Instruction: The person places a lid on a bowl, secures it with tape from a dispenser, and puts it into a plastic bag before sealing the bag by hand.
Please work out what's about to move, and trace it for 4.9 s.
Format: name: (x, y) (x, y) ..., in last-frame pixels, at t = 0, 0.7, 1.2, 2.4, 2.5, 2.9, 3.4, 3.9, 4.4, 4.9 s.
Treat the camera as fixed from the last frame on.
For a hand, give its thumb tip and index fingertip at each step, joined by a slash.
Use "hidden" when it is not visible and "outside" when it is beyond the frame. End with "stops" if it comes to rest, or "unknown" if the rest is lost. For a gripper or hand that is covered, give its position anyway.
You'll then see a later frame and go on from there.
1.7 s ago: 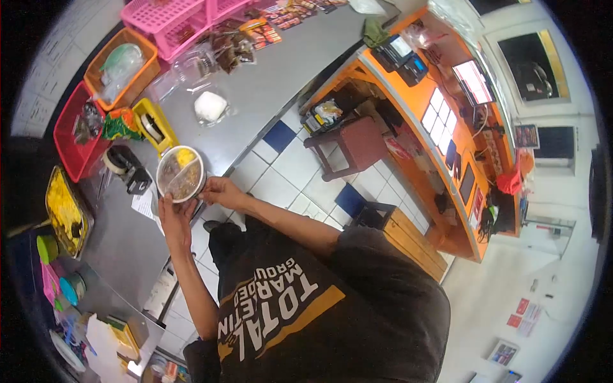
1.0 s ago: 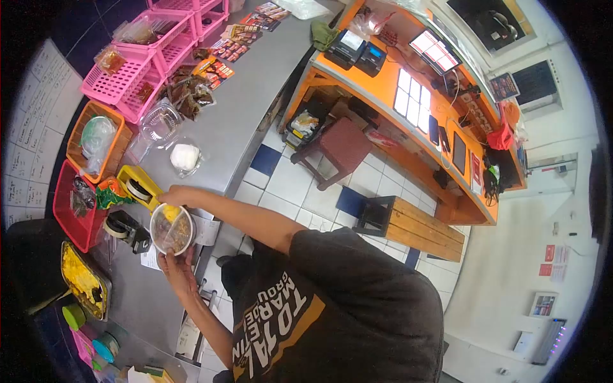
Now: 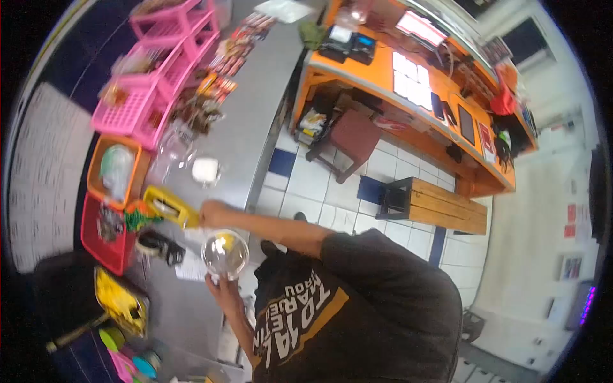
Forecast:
lidded food bowl: (225, 254) (362, 136) (384, 111) (363, 117) (358, 119) (209, 291) (186, 309) hidden hidden hidden
clear plastic bag: hidden hidden hidden hidden hidden hidden hidden (284, 11) (284, 9) outside
left hand: (223, 275)/(212, 271) (351, 137)/(341, 127) (378, 109)/(370, 103) (354, 127)/(342, 123) (351, 130)/(338, 126) (224, 306)/(215, 303) (198, 315)/(197, 313) (151, 192)/(147, 211) (215, 105)/(209, 118) (265, 113)/(262, 122)
right hand: (204, 225)/(207, 222) (367, 118)/(359, 128) (407, 93)/(407, 88) (410, 49)/(412, 46) (404, 47)/(406, 44) (265, 119)/(261, 115) (280, 33)/(281, 30) (276, 13)/(278, 13) (278, 7)/(277, 7) outside

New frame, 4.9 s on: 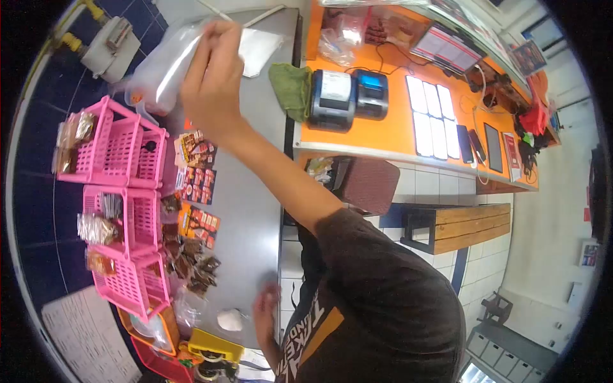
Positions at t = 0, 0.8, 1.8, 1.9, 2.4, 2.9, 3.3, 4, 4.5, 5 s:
clear plastic bag: (170, 65) (346, 258) (376, 246) (375, 247) (369, 236) (381, 234) (351, 241) (320, 358) outside outside
left hand: (271, 294)/(268, 283) (330, 304)/(328, 299) (395, 247)/(393, 243) (388, 246)/(386, 243) (358, 251)/(358, 254) (345, 265)/(347, 265) (311, 285)/(302, 274) outside outside outside
right hand: (199, 48)/(204, 44) (397, 216)/(387, 224) (409, 238)/(408, 241) (414, 239)/(413, 240) (407, 221)/(409, 217) (430, 214)/(434, 204) (400, 195)/(401, 196) (328, 370)/(332, 365) outside outside

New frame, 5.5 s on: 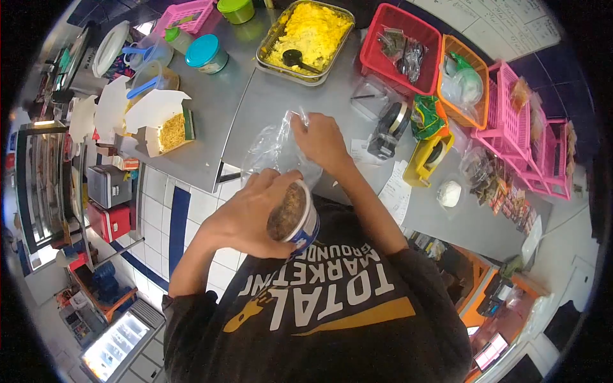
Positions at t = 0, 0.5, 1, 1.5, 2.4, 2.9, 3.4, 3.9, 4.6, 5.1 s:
lidded food bowl: (292, 214) (276, 143) (312, 141) (304, 144) stops
clear plastic bag: (278, 153) (277, 156) (312, 140) (308, 141) (308, 141) (308, 141) (308, 141) (298, 139) (312, 142) (299, 146)
wrapped plastic cutlery: hidden hidden hidden hidden (400, 60) (432, 122) (299, 112) (300, 107) hidden hidden
wrapped plastic cutlery: hidden hidden hidden hidden (290, 40) (289, 37) (391, 67) stops
left hand: (286, 239)/(295, 171) (291, 161)/(267, 119) (319, 158)/(316, 112) (282, 123)/(274, 106) (283, 46)/(272, 35) (285, 36)/(281, 33) (309, 77)/(295, 67) (260, 118)/(257, 120) (302, 126)/(308, 118) (318, 137)/(316, 131)
right hand: (294, 119)/(306, 128) (307, 142)/(316, 145) (350, 124)/(357, 128) (399, 56)/(405, 58) (404, 76)/(403, 76) (423, 131)/(430, 135) (321, 121)/(316, 113) (324, 118)/(324, 114) (346, 114)/(346, 111) (320, 83)/(329, 82)

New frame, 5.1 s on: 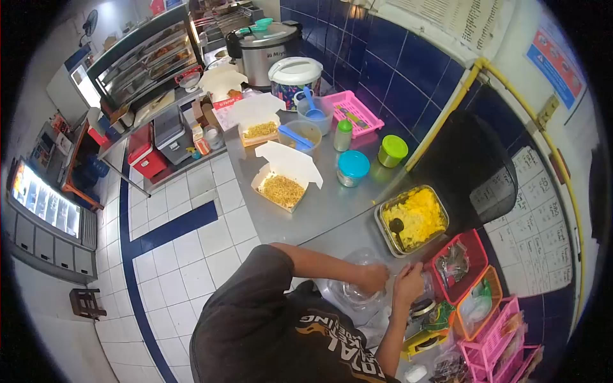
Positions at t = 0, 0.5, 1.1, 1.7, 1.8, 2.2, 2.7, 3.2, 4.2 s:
lidded food bowl: (358, 287) (358, 287) (362, 287) (361, 287) (359, 286) (352, 303) (371, 291) (363, 287) (378, 294)
clear plastic bag: (358, 285) (365, 286) (364, 280) (358, 291) (358, 289) (362, 301) (372, 292) (363, 297) (382, 299)
left hand: (373, 289)/(374, 284) (368, 273)/(376, 267) (353, 239)/(353, 238) (317, 287)/(325, 282) (318, 292)/(325, 289) (360, 283)/(370, 280) (351, 307)/(388, 291) (360, 298)/(381, 289) (374, 301)/(393, 291)
right hand: (409, 264)/(413, 267) (380, 278)/(391, 266) (348, 298)/(372, 274) (346, 294)/(369, 272) (350, 291)/(366, 276) (356, 282)/(367, 271) (377, 320)/(390, 321) (390, 342)/(392, 342) (396, 313)/(404, 310)

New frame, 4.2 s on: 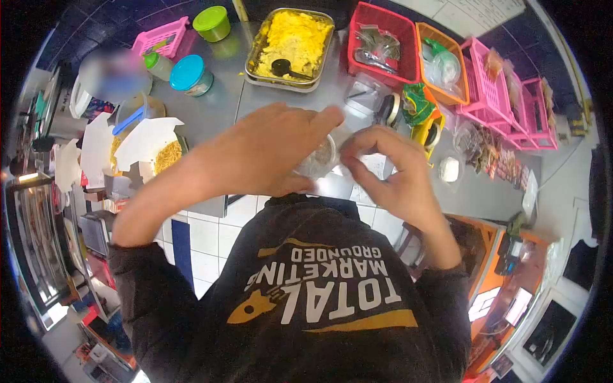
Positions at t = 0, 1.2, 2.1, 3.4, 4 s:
lidded food bowl: (316, 155) (326, 154) (354, 189) (396, 213) (367, 205)
clear plastic bag: (324, 158) (307, 133) (396, 214) (422, 236) (392, 224)
thin black tie: (358, 94) (358, 94) (358, 94) (352, 98) (366, 84)
left hand: (311, 176)/(320, 141) (313, 149)/(311, 141) (328, 183)/(346, 177) (377, 96)/(376, 96) (374, 85)/(372, 86)
right hand: (354, 161)/(359, 151) (301, 172)/(327, 126) (398, 167)/(389, 178) (413, 211)/(410, 208) (363, 202)/(364, 192)

